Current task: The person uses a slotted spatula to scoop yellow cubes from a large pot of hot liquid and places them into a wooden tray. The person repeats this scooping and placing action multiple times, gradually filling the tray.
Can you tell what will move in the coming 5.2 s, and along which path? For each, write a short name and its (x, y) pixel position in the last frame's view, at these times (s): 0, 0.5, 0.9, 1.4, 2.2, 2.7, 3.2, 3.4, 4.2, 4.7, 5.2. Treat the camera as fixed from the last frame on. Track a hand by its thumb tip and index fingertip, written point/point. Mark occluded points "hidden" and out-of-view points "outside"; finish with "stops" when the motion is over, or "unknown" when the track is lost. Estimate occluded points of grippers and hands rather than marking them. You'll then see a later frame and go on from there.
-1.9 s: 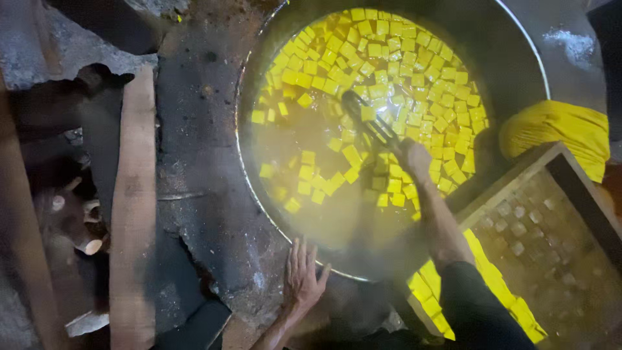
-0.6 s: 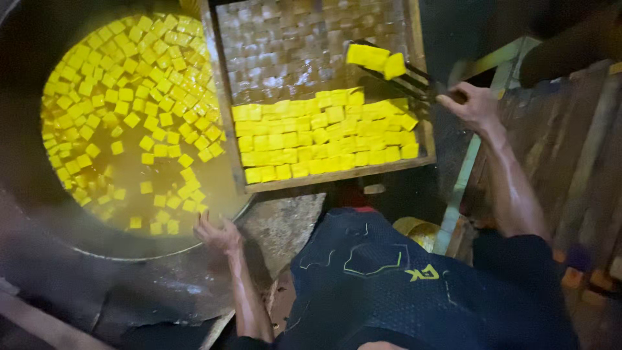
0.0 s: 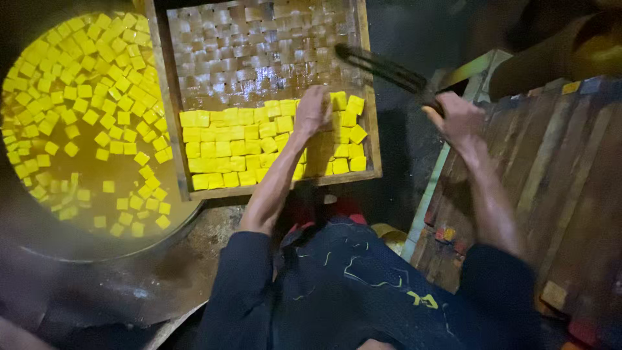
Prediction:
black slotted spatula: (391, 72) (462, 157) (404, 67) (102, 159) (132, 136) (102, 105) (72, 75) (140, 64) (239, 90) (351, 77) (305, 85)
bunch of yellow cubes: hidden hidden hidden hidden hidden (82, 93) (27, 49) (97, 40) (166, 75) (209, 96) (197, 89)
left hand: (335, 99)/(333, 77) (333, 103)/(347, 80) (330, 111)/(331, 97) (165, 216)/(144, 214) (188, 221)/(173, 219) (189, 223)/(173, 222) (192, 224)/(175, 222) (184, 227)/(166, 224) (179, 141)/(172, 139) (210, 84)/(197, 66) (227, 140)/(218, 121)
right hand: (421, 108)/(436, 102) (467, 193)/(467, 195) (416, 120)/(419, 125) (143, 170)/(157, 172) (129, 143)/(145, 136) (105, 118)/(124, 111) (103, 99)/(117, 97) (179, 91)/(191, 86) (284, 108)/(278, 95) (361, 128)/(366, 118) (326, 138)/(330, 132)

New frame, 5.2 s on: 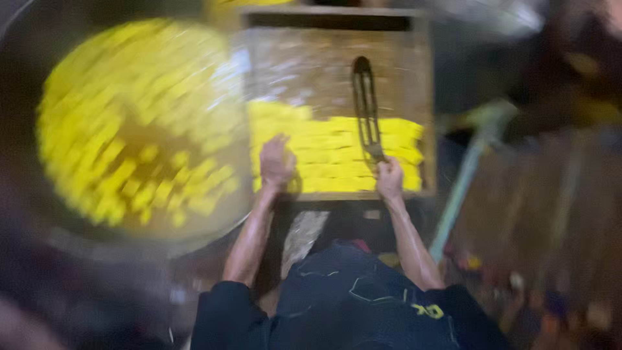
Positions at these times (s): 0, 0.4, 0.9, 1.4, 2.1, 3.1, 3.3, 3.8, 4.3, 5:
black slotted spatula: (367, 112) (149, 136) (126, 146) (119, 131) (148, 103) (110, 125) (90, 95) (313, 87) (364, 84) (344, 85)
row of yellow cubes: hidden hidden hidden hidden hidden (109, 116) (94, 89) (306, 83) (334, 104) hidden
left hand: (291, 149)/(285, 131) (194, 222)/(172, 220) (205, 222)/(187, 221) (209, 224)/(193, 223) (213, 228)/(198, 227) (213, 227)/(194, 227) (211, 227)/(194, 227) (201, 236)/(190, 234) (247, 199)/(235, 193) (232, 201)/(222, 199)
right hand: (381, 160)/(383, 155) (196, 153)/(203, 154) (125, 155)/(146, 154) (146, 143)/(146, 129) (147, 110)/(164, 108) (119, 134)/(136, 131) (125, 121)/(136, 121) (350, 112)/(356, 109) (396, 110)/(403, 101) (384, 110)/(384, 103)

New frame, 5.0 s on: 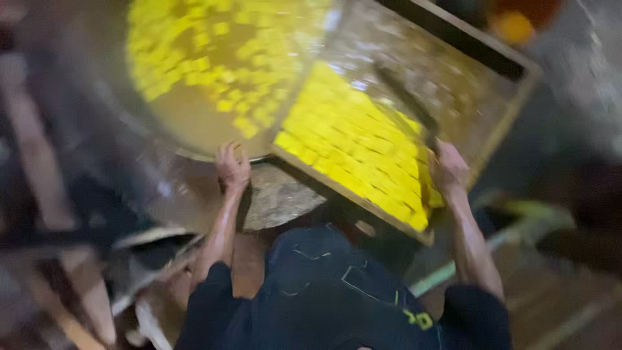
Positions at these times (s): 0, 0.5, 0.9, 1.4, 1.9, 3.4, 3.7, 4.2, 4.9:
black slotted spatula: (408, 105) (206, 66) (210, 52) outside (386, 115) (465, 218) (445, 293) outside (264, 98)
row of yellow cubes: hidden hidden hidden outside (377, 99) hidden hidden hidden hidden
yellow cube piece: hidden hidden hidden hidden hidden hidden (345, 115) (367, 325) hidden
left hand: (246, 147)/(238, 140) (232, 144)/(215, 134) (244, 157)/(230, 146) (249, 162)/(234, 153) (227, 159)/(216, 149) (351, 111)/(357, 109) (352, 120)/(359, 106) (345, 316)/(370, 305) (229, 151)/(213, 141)
right hand: (430, 151)/(434, 144) (227, 89)/(236, 103) (212, 59)/(230, 67) (187, 17)/(198, 26) (405, 159)/(412, 159) (459, 262)/(466, 265) (416, 322)/(414, 322) outside (291, 140)/(298, 141)

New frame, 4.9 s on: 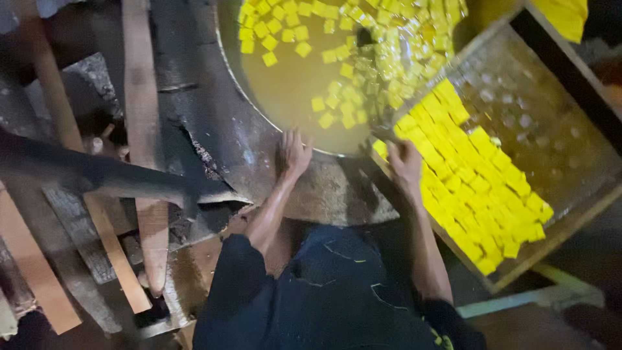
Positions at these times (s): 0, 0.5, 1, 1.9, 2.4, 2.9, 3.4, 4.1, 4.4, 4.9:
black slotted spatula: (374, 92) (315, 33) (297, 3) (490, 180) (516, 284) (507, 286) (514, 226) (322, 76) (304, 44) (317, 18)
single yellow cube: hidden hidden outside (477, 135) (478, 132) hidden hidden hidden hidden hidden
left hand: (315, 135)/(301, 119) (325, 156)/(309, 141) (322, 163)/(308, 154) (396, 138)/(397, 123) (487, 134)/(497, 120) (502, 135)/(505, 129) (399, 176)/(407, 164) (306, 150)/(292, 136) (308, 156)/(294, 141) (305, 164)/(294, 151)
right hand: (388, 144)/(392, 147) (328, 53)/(338, 68) (304, 31)/(308, 43) (479, 222)/(487, 228) (491, 317)/(491, 322) (481, 323)/(476, 325) (490, 268)/(486, 268) (332, 88)/(347, 94) (299, 48)/(311, 51) (320, 52)/(326, 60)

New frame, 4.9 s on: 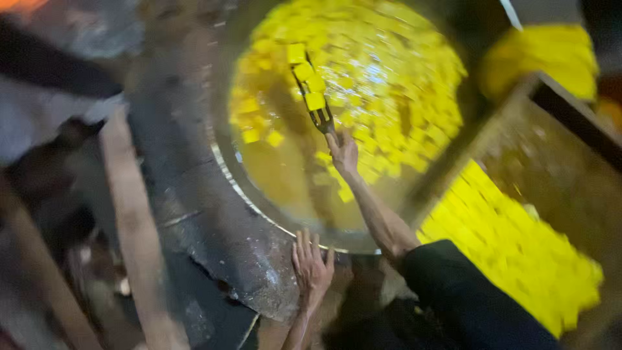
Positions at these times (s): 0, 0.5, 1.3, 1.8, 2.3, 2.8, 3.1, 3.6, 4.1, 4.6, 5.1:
black slotted spatula: (315, 97) (508, 174) (534, 195) (549, 219) (551, 229) (567, 227) (450, 128) (347, 142) (335, 59) (484, 159) (549, 228)
row of four yellow cubes: (306, 77) (492, 151) (477, 174) (488, 178) (486, 174) (498, 180) stops
row of yellow cubes: hidden hidden hidden hidden hidden hidden hidden hidden (334, 40) (486, 147) (531, 217)
left hand: (329, 247)/(313, 233) (311, 243)/(302, 233) (467, 209)/(470, 198) (486, 173)/(506, 149) (498, 208)/(501, 198) (490, 217)/(514, 208) (347, 214)/(345, 204) (329, 241)/(311, 224) (317, 246)/(315, 237) (301, 246)/(299, 239) (387, 217)/(393, 210)
right hand: (325, 131)/(332, 136) (533, 217)/(542, 216) (544, 245)/(555, 244) (556, 274)/(570, 272) (552, 285)/(566, 284) (550, 276)/(555, 278) (439, 189)/(436, 193) (349, 157)/(359, 169) (333, 78)/(339, 86) (503, 206)/(510, 209) (568, 264)/(579, 262)

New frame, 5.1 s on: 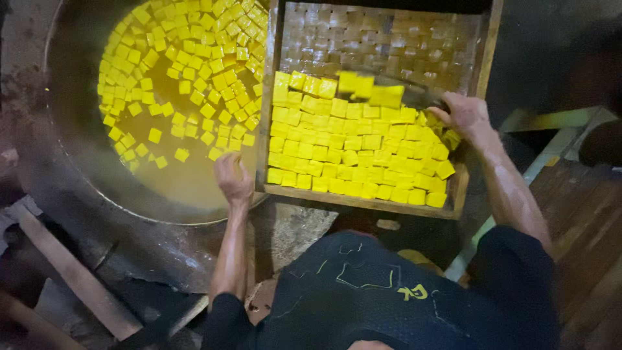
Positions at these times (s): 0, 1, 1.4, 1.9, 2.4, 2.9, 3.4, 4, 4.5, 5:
black slotted spatula: (398, 87) (186, 94) (207, 128) (166, 121) (171, 64) (404, 95) (442, 93) (538, 181) (544, 182) (249, 84)
row of yellow cubes: (370, 88) hidden hidden hidden hidden hidden (359, 96) (359, 96) (359, 96) hidden
bunch of yellow cubes: hidden hidden hidden (164, 108) (166, 54) (391, 84) (414, 102) (416, 100) (420, 100) hidden
left hand: (241, 163)/(238, 155) (221, 185)/(201, 178) (231, 199)/(215, 194) (229, 202)/(212, 198) (235, 204)/(213, 199) (225, 218)/(215, 215) (301, 165)/(293, 156) (450, 101)/(450, 84) (413, 141)/(426, 124) (228, 199)/(214, 195)
right hand: (430, 109)/(442, 101) (222, 115)/(239, 127) (227, 136)/(244, 136) (171, 125)/(186, 135) (201, 94)/(212, 90) (441, 126)/(458, 114) (487, 120)/(491, 111) (526, 223)/(537, 217) (519, 227)/(527, 219) (289, 127)/(294, 127)

